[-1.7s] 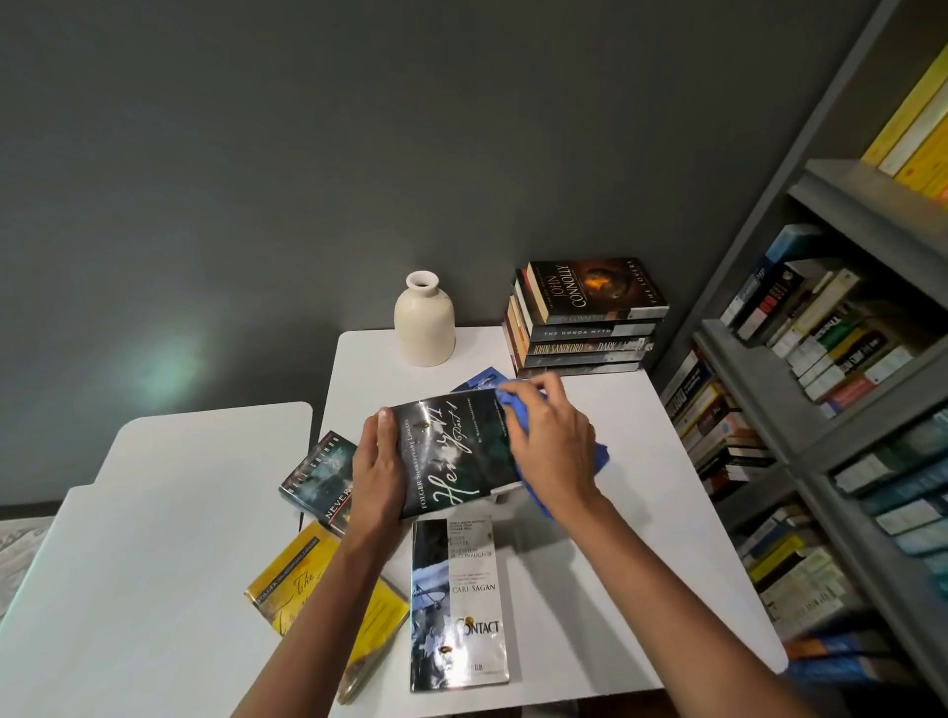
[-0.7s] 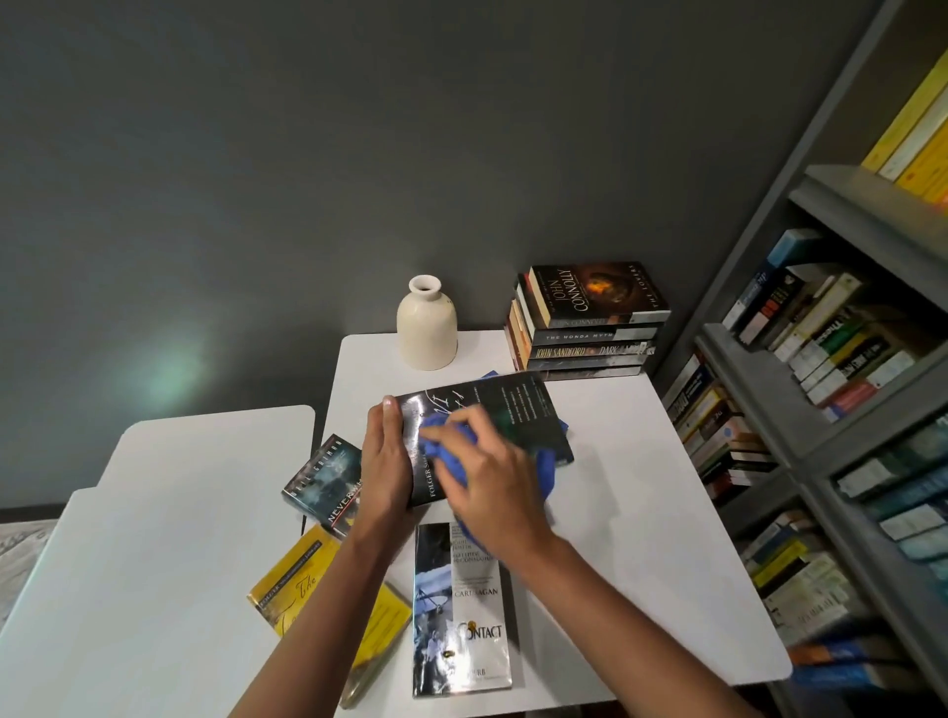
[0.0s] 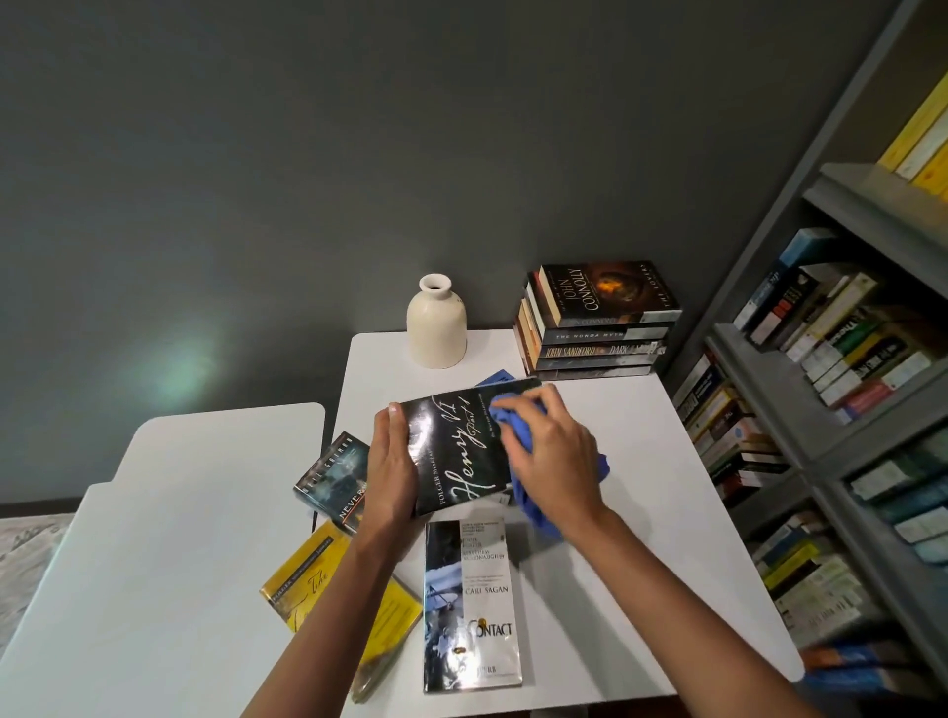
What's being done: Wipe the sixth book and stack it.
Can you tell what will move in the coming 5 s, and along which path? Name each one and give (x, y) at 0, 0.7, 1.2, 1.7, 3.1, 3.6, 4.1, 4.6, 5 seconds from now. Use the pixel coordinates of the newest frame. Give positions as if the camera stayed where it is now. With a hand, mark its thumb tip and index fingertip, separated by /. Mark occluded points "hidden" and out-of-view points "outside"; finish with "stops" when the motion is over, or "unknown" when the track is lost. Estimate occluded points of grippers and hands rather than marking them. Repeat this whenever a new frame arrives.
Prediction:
dark green Henry VI paperback: (474, 443) (500, 425) (454, 412) (478, 406) (477, 403) (471, 428) (488, 423) (473, 414) (473, 417)
blue cleaning cloth: (542, 463) (463, 439) (534, 451) (471, 430) (522, 420) (565, 414) (580, 425) (577, 417) (550, 437)
left hand: (401, 402)/(424, 409) (404, 406)/(446, 409) (375, 399)/(429, 398) (383, 384)/(411, 393) (406, 398)/(411, 402) (424, 419)/(441, 426) (446, 372)/(469, 398) (400, 377)/(429, 391) (405, 379)/(430, 395)
right hand: (500, 429)/(498, 406) (400, 434)/(397, 403) (503, 412)/(496, 396) (443, 392)/(437, 370) (488, 409)/(486, 384) (513, 442)/(503, 392) (515, 421)/(510, 383) (547, 383)/(552, 364) (524, 431)/(513, 417)

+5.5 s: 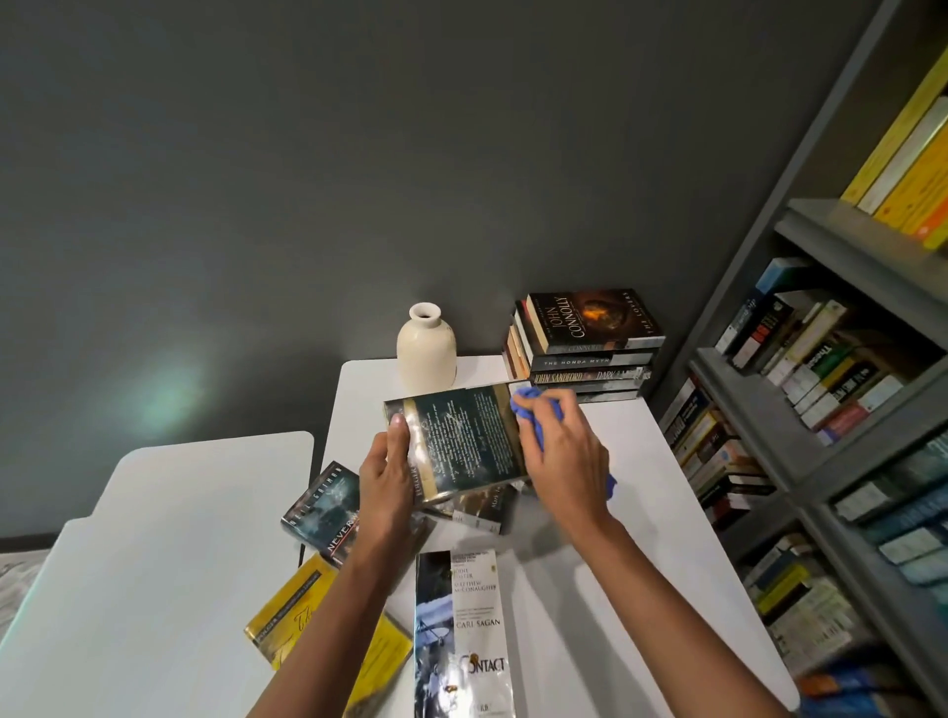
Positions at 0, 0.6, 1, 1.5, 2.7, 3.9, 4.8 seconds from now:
dark green Henry VI paperback: (467, 440) (472, 437) (485, 448) (494, 455) (461, 430) (514, 441) (585, 455)
blue cleaning cloth: (548, 432) (473, 446) (464, 442) (455, 437) (489, 440) (505, 427) (565, 395)
left hand: (403, 420)/(428, 428) (409, 408)/(431, 420) (413, 417)/(441, 416) (408, 424)/(454, 422) (373, 412)/(409, 416) (439, 389)/(458, 405) (542, 378)/(542, 405)
right hand: (521, 422)/(523, 407) (438, 450)/(433, 424) (423, 442)/(415, 412) (419, 432)/(412, 399) (466, 443)/(471, 419) (475, 426)/(473, 402) (553, 380)/(541, 366)

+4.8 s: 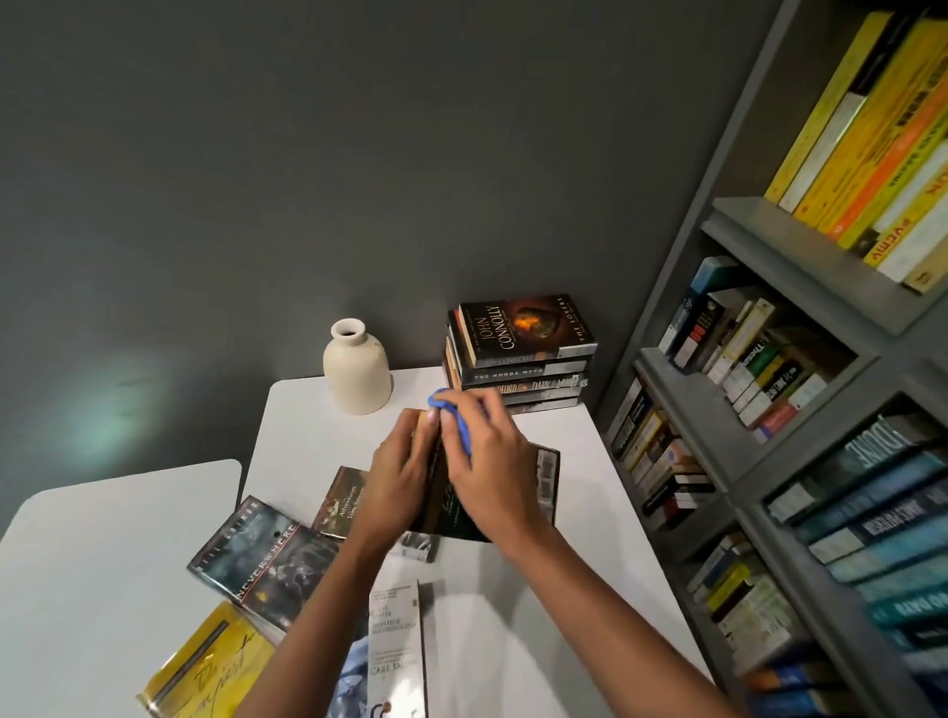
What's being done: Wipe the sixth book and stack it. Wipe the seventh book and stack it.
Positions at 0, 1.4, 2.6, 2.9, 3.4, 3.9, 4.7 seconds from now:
dark green Henry VI paperback: (483, 490) (539, 379) (540, 316) stops
blue cleaning cloth: (459, 426) (634, 451) (621, 368) (619, 365) (616, 367) (610, 425) (490, 548)
left hand: (437, 409)/(444, 435) (488, 388)/(472, 361) (517, 357)/(495, 320) (512, 356)/(492, 318) (511, 356)/(491, 316) (484, 391)/(469, 365) (379, 453)/(389, 455)
right hand: (444, 412)/(436, 396) (589, 397)/(597, 415) (591, 345)/(596, 334) (590, 341)/(601, 339) (591, 344)/(601, 340) (584, 382)/(601, 389) (454, 498)/(465, 511)

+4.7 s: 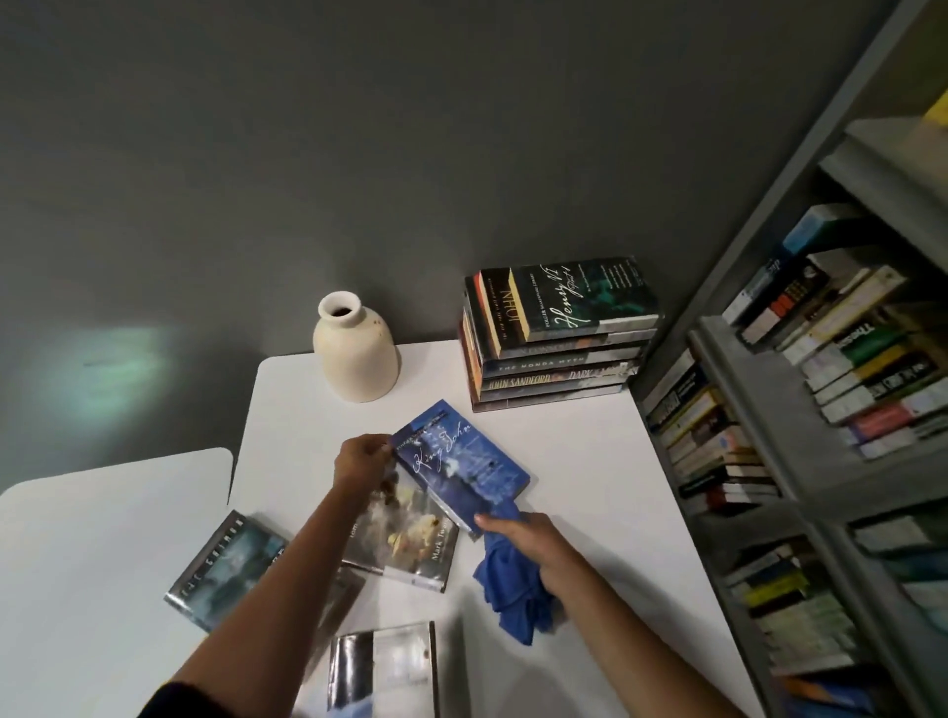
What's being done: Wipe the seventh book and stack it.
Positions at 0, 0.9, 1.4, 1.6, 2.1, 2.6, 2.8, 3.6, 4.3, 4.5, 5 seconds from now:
blue King John paperback: (461, 465) (455, 541) (522, 602) (529, 598) (519, 589) (543, 596) (530, 594) (534, 571) (527, 575) (535, 560) (536, 563)
blue cleaning cloth: (514, 580) (623, 631) (635, 616) (637, 609) (641, 626) (607, 577) (615, 605) (586, 587) (626, 538) (590, 590) (585, 630)
left hand: (384, 453)/(396, 454) (372, 495)/(391, 509) (441, 568)/(463, 572) (442, 569)/(466, 566) (431, 563)/(448, 561) (462, 567)/(481, 563) (448, 569)/(468, 568) (438, 550)/(463, 555) (437, 562)/(459, 559) (433, 543)/(460, 542) (428, 541)/(461, 561)
right hand: (472, 520)/(484, 529) (566, 525)/(581, 535) (589, 557)/(586, 524) (569, 581)/(550, 556) (588, 576)/(565, 553) (551, 542)/(528, 517) (560, 571)/(534, 556) (518, 549)/(513, 513) (601, 488)/(586, 453) (510, 564)/(500, 520) (522, 611)/(493, 572)

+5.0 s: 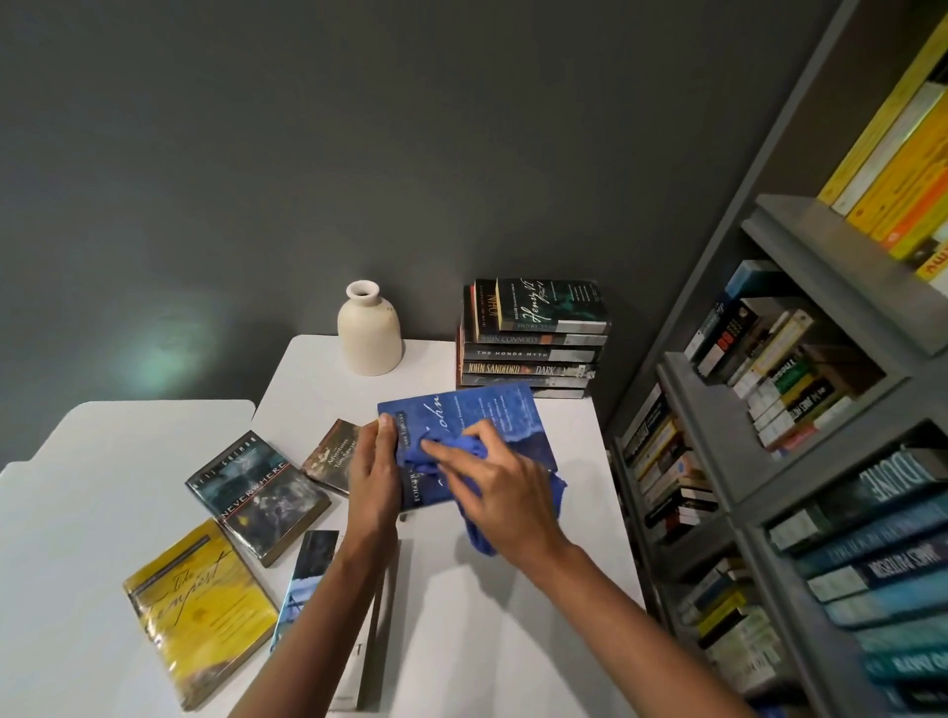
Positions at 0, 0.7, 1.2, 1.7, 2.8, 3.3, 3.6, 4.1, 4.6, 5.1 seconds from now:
blue King John paperback: (464, 446) (483, 459) (451, 432) (440, 425) (486, 428) (440, 427) (445, 439) (455, 448) (447, 463) (458, 460)
blue cleaning cloth: (487, 486) (462, 458) (450, 502) (485, 482) (455, 455) (529, 464) (531, 445) (562, 468) (540, 444) (537, 432)
left hand: (390, 416)/(410, 435) (401, 423)/(433, 426) (368, 425)/(435, 444) (355, 415)/(392, 419) (395, 395)/(425, 397) (382, 409)/(388, 413) (388, 415)/(405, 428) (394, 417)/(430, 422) (366, 401)/(411, 423) (389, 408)/(419, 427)
right hand: (444, 461)/(430, 437) (434, 441)/(423, 411) (420, 497)/(393, 471) (461, 460)/(446, 433) (418, 424)/(408, 397) (508, 438)/(504, 409) (514, 466)/(506, 414) (516, 460)/(514, 423) (507, 421)/(529, 381) (506, 434)/(507, 393)

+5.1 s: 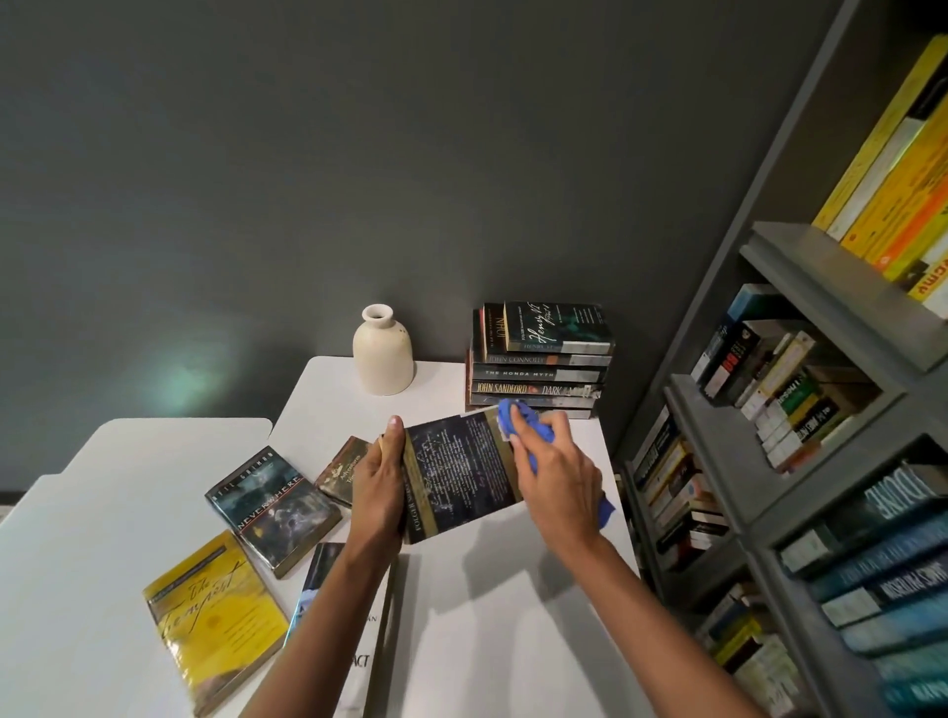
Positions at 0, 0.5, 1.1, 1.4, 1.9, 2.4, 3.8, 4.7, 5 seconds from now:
blue King John paperback: (465, 471) (489, 454) (477, 456) (489, 453) (478, 457) (452, 451) (484, 462) (491, 400) (513, 386)
blue cleaning cloth: (541, 446) (490, 441) (518, 451) (471, 461) (465, 478) (520, 468) (535, 444) (543, 460) (566, 468)
left hand: (400, 420)/(429, 439) (418, 403)/(451, 422) (408, 416)/(449, 422) (400, 414)/(452, 423) (391, 427)/(444, 443) (365, 430)/(413, 436) (421, 406)/(428, 447) (426, 435)/(429, 422) (464, 408)/(451, 395)
right hand: (511, 448)/(512, 408) (458, 439)/(453, 401) (485, 447)/(474, 410) (423, 457)/(410, 422) (427, 480)/(409, 452) (487, 465)/(480, 429) (531, 392)/(527, 376) (538, 398)/(538, 412) (557, 409)/(571, 413)

